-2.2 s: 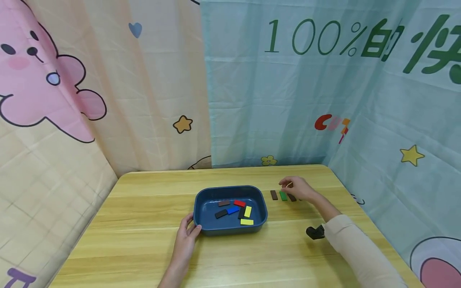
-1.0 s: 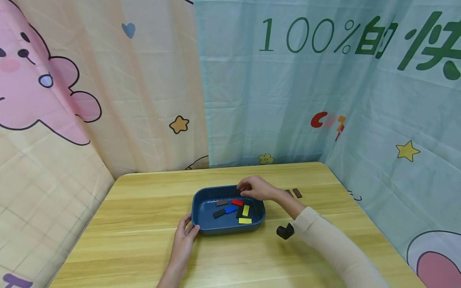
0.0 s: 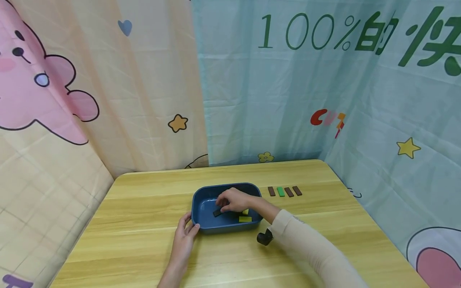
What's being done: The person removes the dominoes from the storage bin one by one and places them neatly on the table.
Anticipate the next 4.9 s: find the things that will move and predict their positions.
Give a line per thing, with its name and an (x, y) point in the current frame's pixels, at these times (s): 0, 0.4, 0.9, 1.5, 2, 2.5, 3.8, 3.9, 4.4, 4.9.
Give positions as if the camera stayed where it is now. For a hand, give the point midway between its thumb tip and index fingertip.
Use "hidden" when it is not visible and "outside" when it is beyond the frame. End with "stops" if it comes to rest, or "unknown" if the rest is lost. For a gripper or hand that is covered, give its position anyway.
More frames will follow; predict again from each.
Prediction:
black domino: (218, 213) (217, 213) (217, 213) (221, 203) (229, 199) (239, 195) (272, 197) (273, 200) (276, 206) (277, 206)
right hand: (216, 209) (215, 211) (215, 214) (220, 205) (228, 201) (238, 197) (272, 197) (274, 199) (276, 204) (277, 205)

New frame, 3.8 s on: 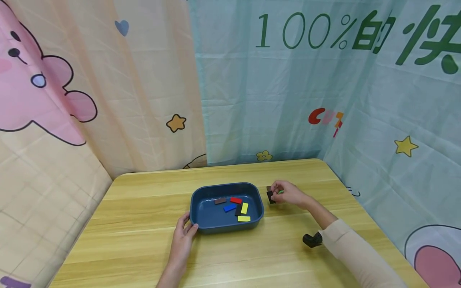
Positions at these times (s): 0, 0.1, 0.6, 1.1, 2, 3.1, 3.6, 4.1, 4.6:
black domino: (271, 197) (272, 200) (275, 205) stops
right hand: (271, 196) (272, 199) (274, 204) (275, 204) (266, 193) (224, 195) (217, 201) stops

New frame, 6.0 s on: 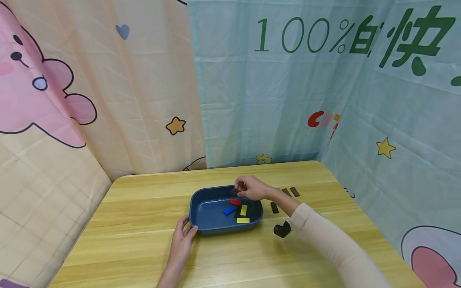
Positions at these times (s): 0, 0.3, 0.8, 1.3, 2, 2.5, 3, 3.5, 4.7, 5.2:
brown domino: (235, 191) (242, 189) (256, 189) (272, 193) (283, 205) stops
right hand: (236, 194) (242, 192) (256, 193) (273, 196) (284, 205) (284, 206) (284, 207) (282, 203) (273, 199) (264, 195)

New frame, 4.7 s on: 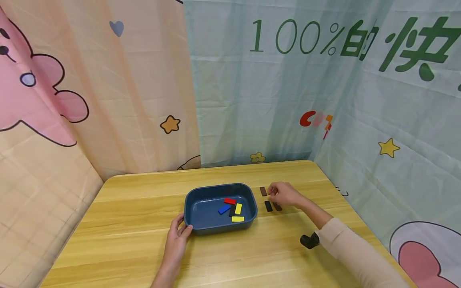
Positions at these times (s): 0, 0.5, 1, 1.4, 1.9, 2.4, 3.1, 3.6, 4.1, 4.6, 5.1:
blue domino: (224, 210) (224, 210) (224, 210) (224, 210) (224, 210) (223, 209) (221, 206) (224, 201) (232, 193) (245, 190) (258, 191)
right hand: (268, 199) (259, 194) (246, 190) (233, 193) (221, 202) (220, 210) (220, 208) (223, 203) (233, 196) (245, 193) (257, 191)

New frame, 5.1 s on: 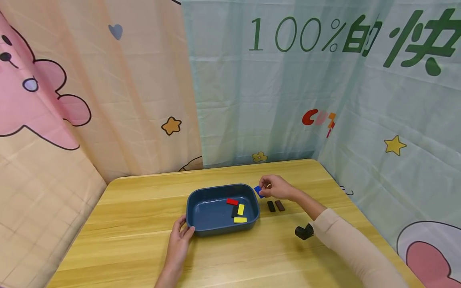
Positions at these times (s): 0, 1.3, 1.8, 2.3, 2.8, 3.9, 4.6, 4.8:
blue domino: (259, 191) (289, 204) stops
right hand: (259, 192) (289, 205) (291, 206) (287, 200) (274, 196) (235, 195) (230, 204) (229, 204)

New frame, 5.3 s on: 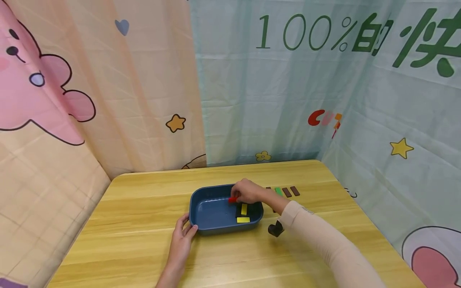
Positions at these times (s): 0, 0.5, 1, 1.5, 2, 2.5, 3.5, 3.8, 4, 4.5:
red domino: (233, 200) (239, 194) (247, 190) (257, 189) (264, 190) (282, 193) (303, 205) stops
right hand: (233, 201) (239, 196) (248, 193) (258, 193) (266, 194) (283, 197) (305, 209) (306, 208) (306, 208) (302, 199)

